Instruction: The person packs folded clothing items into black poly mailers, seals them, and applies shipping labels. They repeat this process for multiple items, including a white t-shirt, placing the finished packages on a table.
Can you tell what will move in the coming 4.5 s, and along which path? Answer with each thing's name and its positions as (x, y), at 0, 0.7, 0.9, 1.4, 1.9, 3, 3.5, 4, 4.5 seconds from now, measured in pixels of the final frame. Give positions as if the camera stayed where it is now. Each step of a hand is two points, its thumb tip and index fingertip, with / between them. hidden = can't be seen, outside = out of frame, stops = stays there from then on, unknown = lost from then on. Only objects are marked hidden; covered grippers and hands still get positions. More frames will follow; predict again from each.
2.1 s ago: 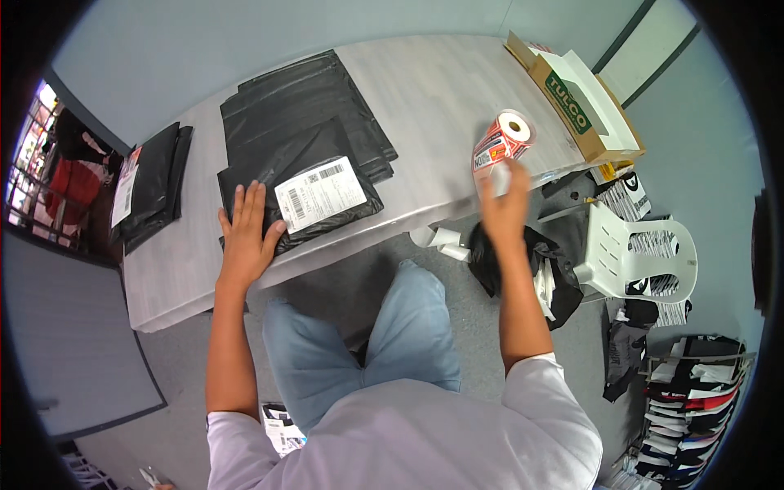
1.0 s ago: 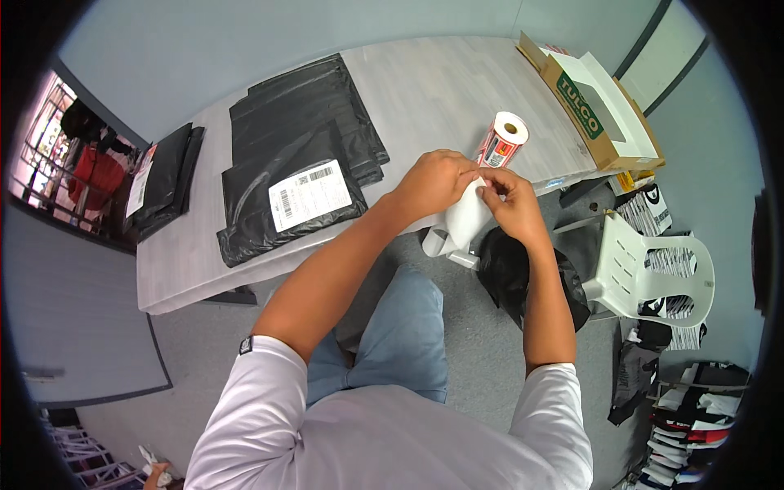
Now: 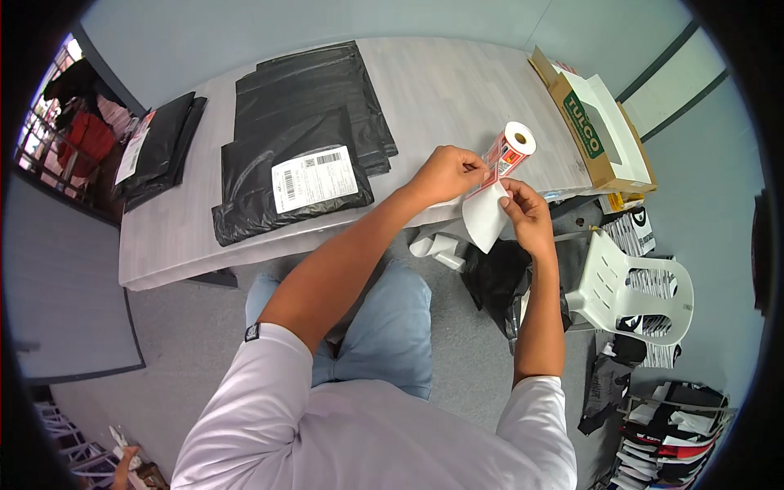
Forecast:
black mailer package with shipping label: (289, 178) (289, 178) (289, 178) (289, 178) (289, 178) (289, 178) (289, 171) (314, 209) (237, 244)
red warning sticker: (486, 179) (437, 125) (424, 198) (286, 225) (264, 187) (271, 192) (276, 190) (312, 233) (238, 292)
left hand: (490, 180)/(487, 175) (428, 125)/(429, 123) (381, 219)/(393, 206) (268, 229)/(265, 220) (252, 183)/(250, 188) (270, 191)/(237, 168) (250, 188)/(241, 186) (259, 243)/(266, 240) (193, 277)/(191, 255)
right hand: (501, 199)/(498, 184) (527, 203)/(529, 195) (500, 213)/(495, 201) (298, 230)/(299, 209) (322, 224)/(333, 197) (312, 194)/(331, 146) (336, 196)/(345, 161) (370, 207)/(380, 187) (406, 275)/(407, 270)

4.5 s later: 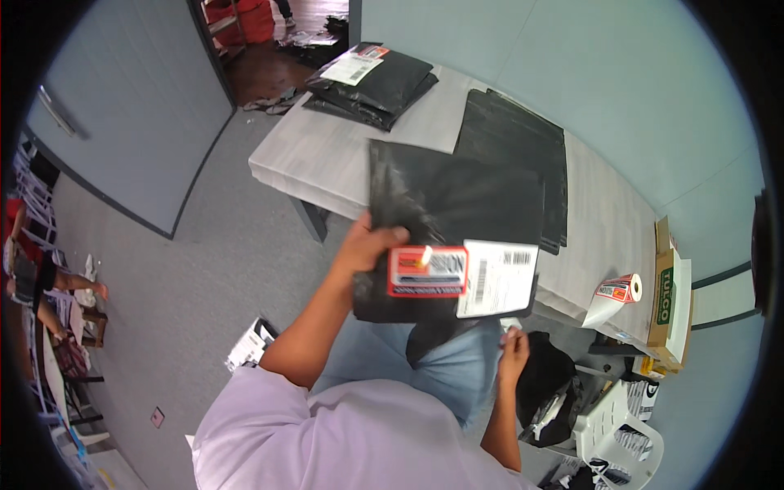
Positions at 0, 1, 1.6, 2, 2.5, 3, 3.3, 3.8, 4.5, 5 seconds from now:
black mailer package with shipping label: (451, 233) (373, 75) stops
red warning sticker: (428, 271) (373, 76) stops
white t-shirt in clear wrap: (251, 347) (251, 347) (251, 347) (236, 322) (228, 321) (294, 298) (531, 297) (547, 323) (529, 341) (518, 321)
printed barcode shipping label: (246, 353) (246, 353) (246, 353) (238, 351) (239, 354) (264, 347) (400, 217) (385, 181) stops
plain black poly mailer: (514, 147) (514, 147) (514, 147) (514, 147) (514, 147) (514, 147) (514, 147) (514, 147) (493, 187) (495, 183)
left hand: (405, 231)/(407, 209) (365, 171)/(354, 162) (287, 370)/(278, 364) (260, 349)/(243, 336) (264, 370)/(263, 362) (246, 339)/(226, 278) (402, 177)/(394, 169) (486, 234)/(492, 208) (476, 229)/(471, 226) (433, 229)/(418, 227)
right hand: (508, 333)/(508, 329) (488, 339)/(493, 331) (524, 285)/(534, 269) (500, 267)/(514, 243) (498, 267)/(516, 246) (381, 337)/(389, 246) (519, 328)/(522, 305) (529, 343)/(527, 325) (522, 366)/(514, 343) (531, 351)/(520, 329)

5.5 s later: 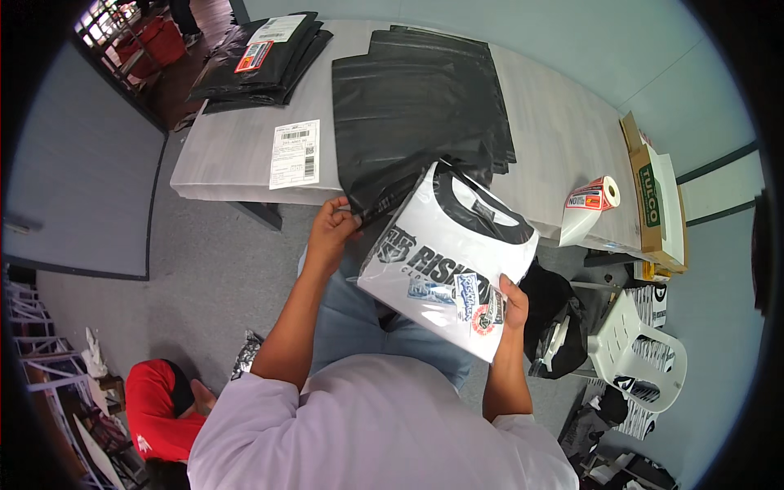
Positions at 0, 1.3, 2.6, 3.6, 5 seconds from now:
white t-shirt in clear wrap: (448, 258) (448, 242) (403, 234) hidden hidden
plain black poly mailer: (410, 125) (393, 137) (397, 141) (470, 48) (435, 135)
left hand: (357, 214)/(348, 200) (346, 236)/(343, 229) (323, 216)/(329, 228) outside (353, 187)/(353, 204)
right hand: (506, 278)/(488, 255) (486, 250)/(477, 230) (481, 223)/(473, 224) (692, 59)/(675, 40) (516, 227)/(515, 227)

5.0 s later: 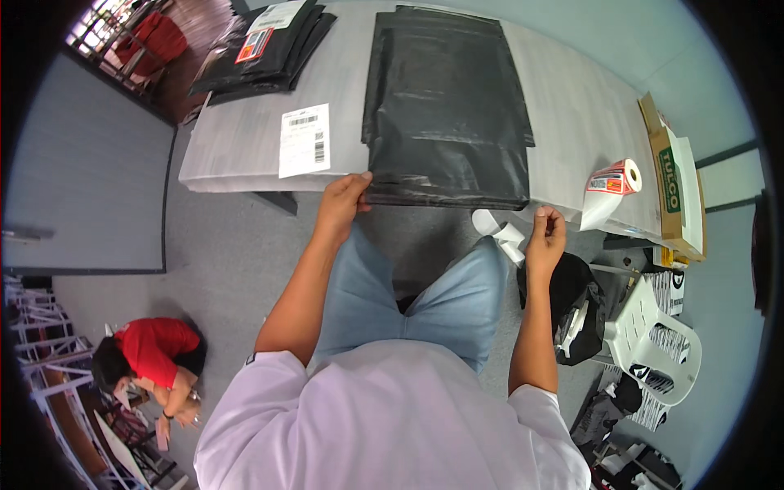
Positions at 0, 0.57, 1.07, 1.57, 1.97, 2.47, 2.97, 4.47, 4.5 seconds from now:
plain black poly mailer: (447, 116) (449, 112) (454, 132) (452, 128) (451, 118) (451, 118) (450, 120) (444, 103) (444, 102)
left hand: (364, 173)/(366, 190) (370, 175)/(373, 182) (354, 172)/(356, 177) (343, 169)/(344, 177) (338, 189)/(335, 180) (358, 204)/(376, 185) (368, 208)/(371, 197) (426, 158)/(412, 118) (421, 160)/(404, 118)
right hand: (535, 211)/(533, 210) (379, 206)/(373, 196) (573, 339)/(573, 340) (595, 345)/(598, 345) (556, 310)/(564, 307) (508, 226)/(513, 198) (511, 224)/(522, 204) (460, 165)/(488, 128) (467, 167)/(496, 131)

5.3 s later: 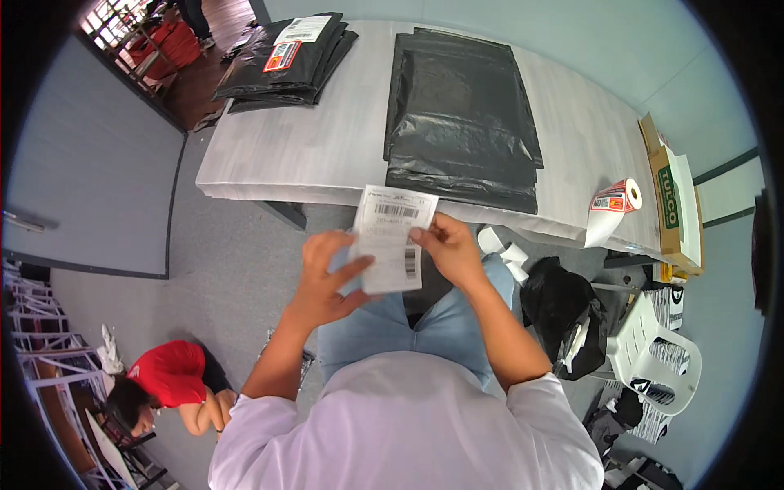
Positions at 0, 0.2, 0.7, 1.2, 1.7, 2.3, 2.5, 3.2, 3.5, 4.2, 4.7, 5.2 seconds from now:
printed barcode shipping label: (392, 239) (422, 268) (504, 319) (526, 268) (557, 156) (561, 165) stops
mostly blank white label: hidden hidden (450, 328) (466, 280) (464, 150) (482, 138) (476, 148) (461, 171) (463, 175) (461, 166) stops
left hand: (364, 283)/(366, 257) (398, 292)/(402, 236) (459, 316)/(481, 312) (457, 318)/(456, 310) (402, 138)/(383, 124) (434, 132)/(429, 129) (437, 147)/(429, 151) (451, 183)/(455, 152) (414, 199)/(424, 163) (392, 170)/(383, 171) (386, 171)/(378, 171) (391, 161)/(379, 161)
right hand: (412, 230)/(410, 226) (449, 281)/(448, 275) (510, 298)/(506, 293) (532, 245)/(525, 242) (545, 177)/(567, 151) (505, 152)/(504, 142) (505, 157)/(513, 139) (466, 180)/(478, 147) (495, 206)/(508, 170) (518, 194)/(520, 195) (522, 197)/(525, 199) (519, 190)/(527, 196)

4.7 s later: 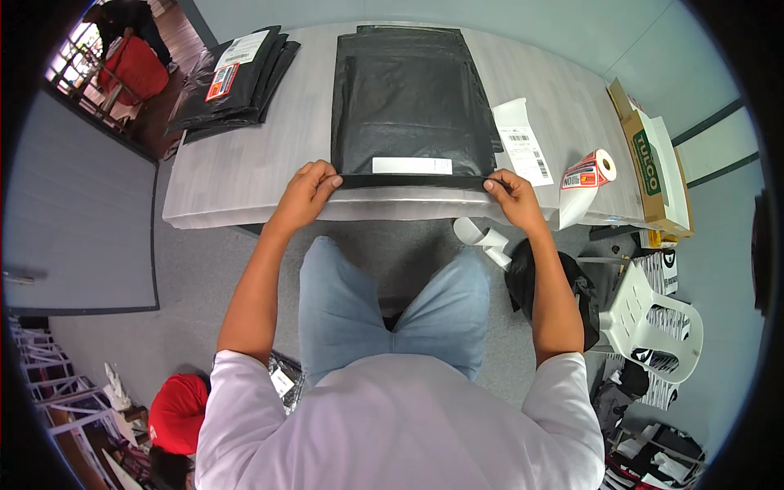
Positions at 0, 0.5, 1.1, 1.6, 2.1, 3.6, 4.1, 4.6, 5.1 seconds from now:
plain black poly mailer: (409, 113) (410, 115) (412, 112) (411, 112) (414, 114) (408, 100) (415, 94) (418, 122) (414, 122)
left hand: (337, 180)/(330, 181) (342, 168)/(331, 170) (342, 152)/(331, 156) (347, 157)/(335, 158) (346, 154)/(330, 151) (359, 183)/(358, 170) (342, 156)/(342, 148) (335, 158)/(324, 173) (405, 181)/(403, 155)
right hand: (485, 185)/(488, 186) (482, 177)/(491, 182) (489, 160)/(497, 166) (483, 165)/(491, 167) (484, 165)/(493, 169) (453, 200)/(465, 158) (483, 163)/(481, 157) (486, 158)/(492, 175) (482, 155)/(488, 166)

